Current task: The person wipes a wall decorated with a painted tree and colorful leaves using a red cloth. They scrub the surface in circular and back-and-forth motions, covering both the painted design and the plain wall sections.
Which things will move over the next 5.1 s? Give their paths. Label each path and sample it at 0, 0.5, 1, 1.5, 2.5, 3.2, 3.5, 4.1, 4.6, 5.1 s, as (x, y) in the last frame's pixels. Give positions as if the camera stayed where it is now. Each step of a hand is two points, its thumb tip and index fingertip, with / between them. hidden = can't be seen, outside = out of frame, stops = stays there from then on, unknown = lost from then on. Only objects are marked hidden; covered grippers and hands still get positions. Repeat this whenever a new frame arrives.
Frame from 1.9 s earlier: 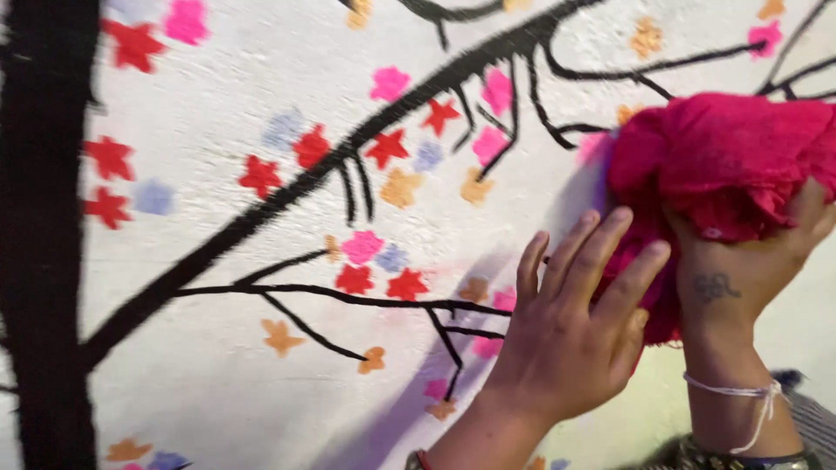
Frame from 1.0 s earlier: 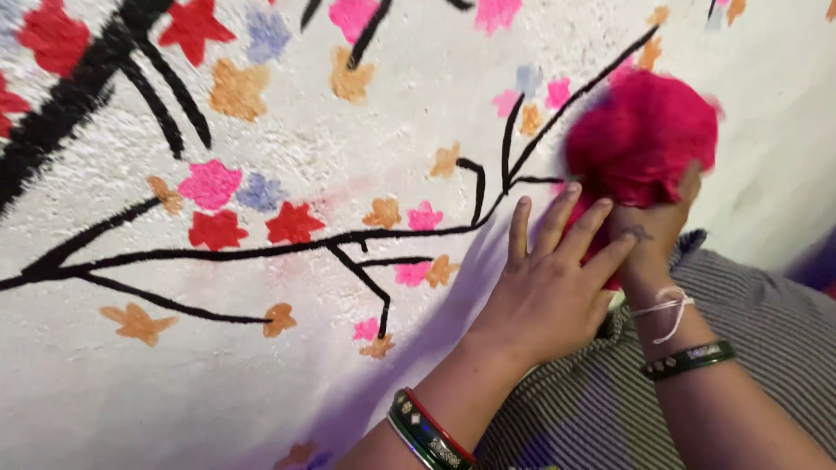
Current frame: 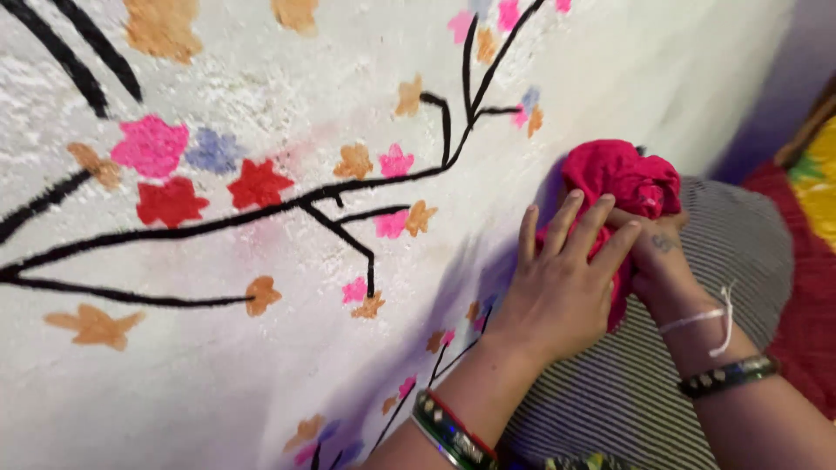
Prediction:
red cloth: (619, 189) outside outside outside outside (730, 39) outside hidden hidden hidden
left hand: (611, 282)/(633, 222) (751, 75)/outside outside outside (782, 34)/outside outside outside unknown
right hand: (603, 212)/(617, 199) outside outside outside outside outside outside unknown

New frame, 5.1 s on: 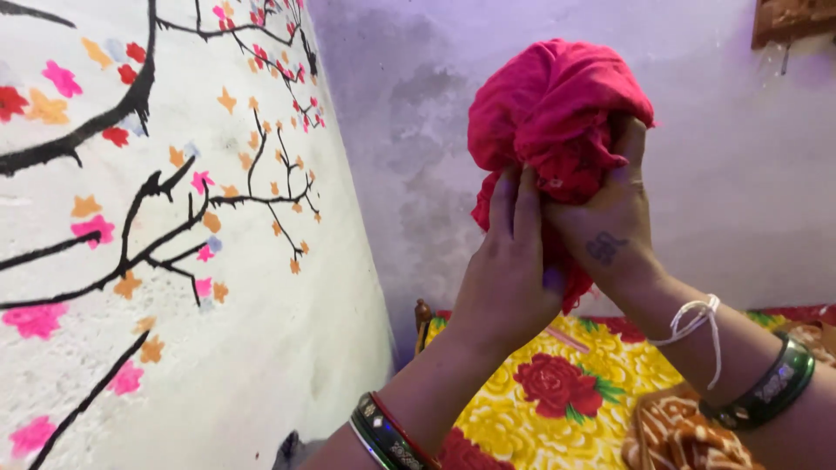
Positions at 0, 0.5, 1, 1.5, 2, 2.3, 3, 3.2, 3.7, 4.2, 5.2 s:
red cloth: (555, 131) (612, 107) (623, 101) (593, 75) (601, 70) (587, 65) (555, 47) (579, 30) (622, 24) (571, 35) (599, 8)
left hand: (558, 261)/(521, 164) (582, 204)/(580, 128) (604, 157)/(596, 116) (596, 135)/(584, 100) (587, 125)/(591, 81) (571, 124)/(577, 74) (539, 115)/(560, 73) (569, 100)/(586, 54) (613, 94)/(619, 48) (562, 80)/(567, 48) (598, 53)/(591, 33)
right hand: (520, 185)/(598, 114) (584, 130)/(644, 66) (606, 115)/(644, 85) (584, 88)/(608, 63) (586, 87)/(615, 59) (577, 76)/(606, 49) (546, 53)/(576, 27) (568, 42)/(597, 16) (610, 32)/(640, 6) (566, 40)/(590, 17) (582, 25)/outside

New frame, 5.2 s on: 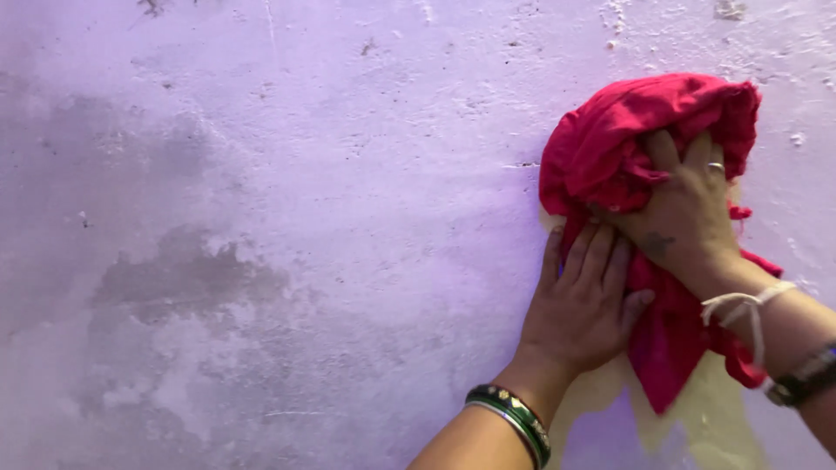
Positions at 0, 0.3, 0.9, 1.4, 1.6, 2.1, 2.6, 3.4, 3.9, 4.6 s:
red cloth: (640, 176) (653, 176) (811, 131) (793, 133) outside outside outside outside outside (703, 448)
left hand: (649, 294)/(619, 235) (667, 289)/(646, 232) (807, 246)/(824, 176) (780, 263)/(792, 195) (779, 255)/(799, 192) (777, 263)/(793, 201) (781, 272)/(800, 223) (796, 274)/(799, 235) (761, 312)/(762, 265) outside/(611, 402)
right hand: (593, 211)/(644, 122) (627, 208)/(650, 125) (806, 151)/outside (775, 157)/(834, 77) outside outside outside outside outside outside/(705, 425)

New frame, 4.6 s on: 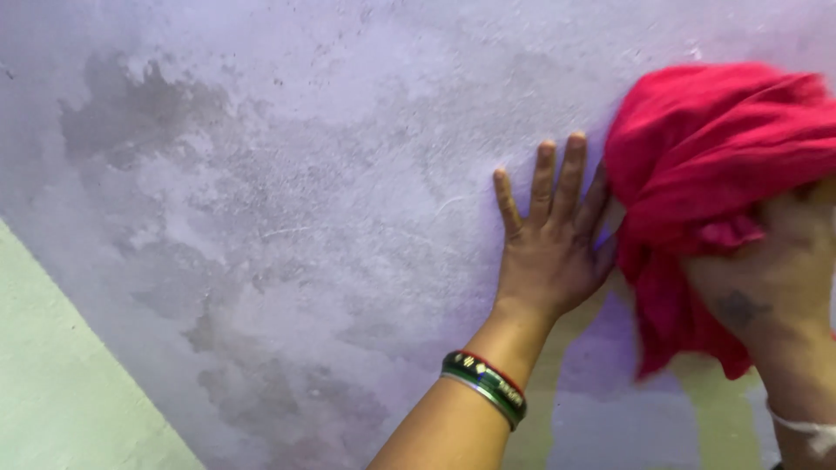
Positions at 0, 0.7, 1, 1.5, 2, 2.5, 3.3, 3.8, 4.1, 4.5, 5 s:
red cloth: (705, 183) outside outside outside outside outside outside outside outside outside (448, 40)
left hand: (620, 238)/(608, 161) (637, 229)/(615, 159) (796, 251)/outside (787, 264)/outside (788, 267)/(828, 231) outside outside outside outside (728, 47)/outside (463, 103)/(442, 25)
right hand: (665, 216)/(715, 155) outside outside outside outside outside outside outside outside (769, 165)/outside (407, 66)/outside

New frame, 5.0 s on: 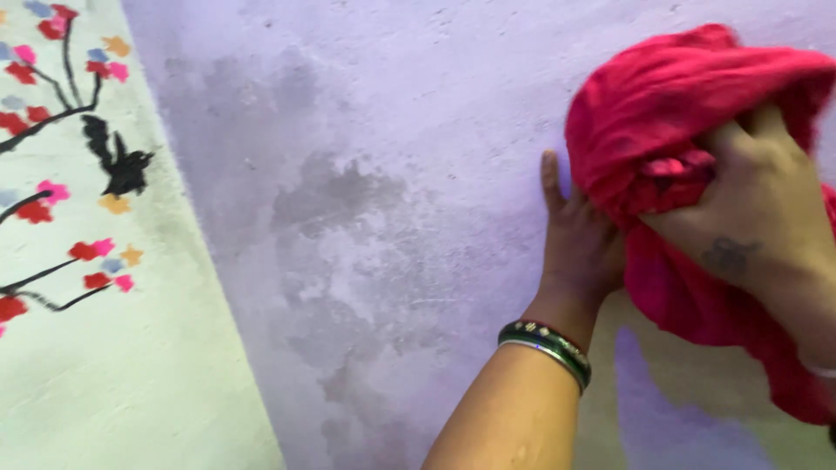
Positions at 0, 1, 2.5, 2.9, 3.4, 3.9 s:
red cloth: (686, 170) (472, 171) (686, 324) outside outside outside
left hand: (666, 214)/(653, 147) (542, 292)/(483, 195) (648, 389)/(672, 341) (818, 389)/(765, 264) outside outside
right hand: (632, 189)/(677, 98) (452, 128)/(452, 75) (700, 384)/(663, 292) (800, 416)/outside outside outside

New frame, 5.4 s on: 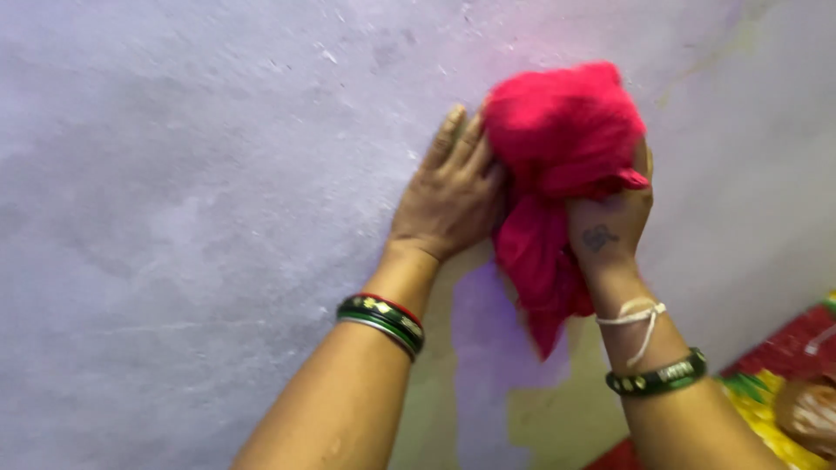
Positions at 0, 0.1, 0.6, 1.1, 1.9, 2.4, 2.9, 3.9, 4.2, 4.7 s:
red cloth: (555, 170) (615, 200) (564, 106) (620, 53) outside outside outside (41, 148) outside outside
left hand: (501, 181)/(511, 132) (510, 175)/(519, 127) (500, 190)/(511, 132) (501, 183)/(521, 113) (309, 13)/outside outside (195, 8)/outside (242, 234)/(225, 162) outside unknown
right hand: (567, 174)/(615, 138) (611, 188)/(646, 165) (555, 136)/(592, 85) (590, 51)/outside outside unknown

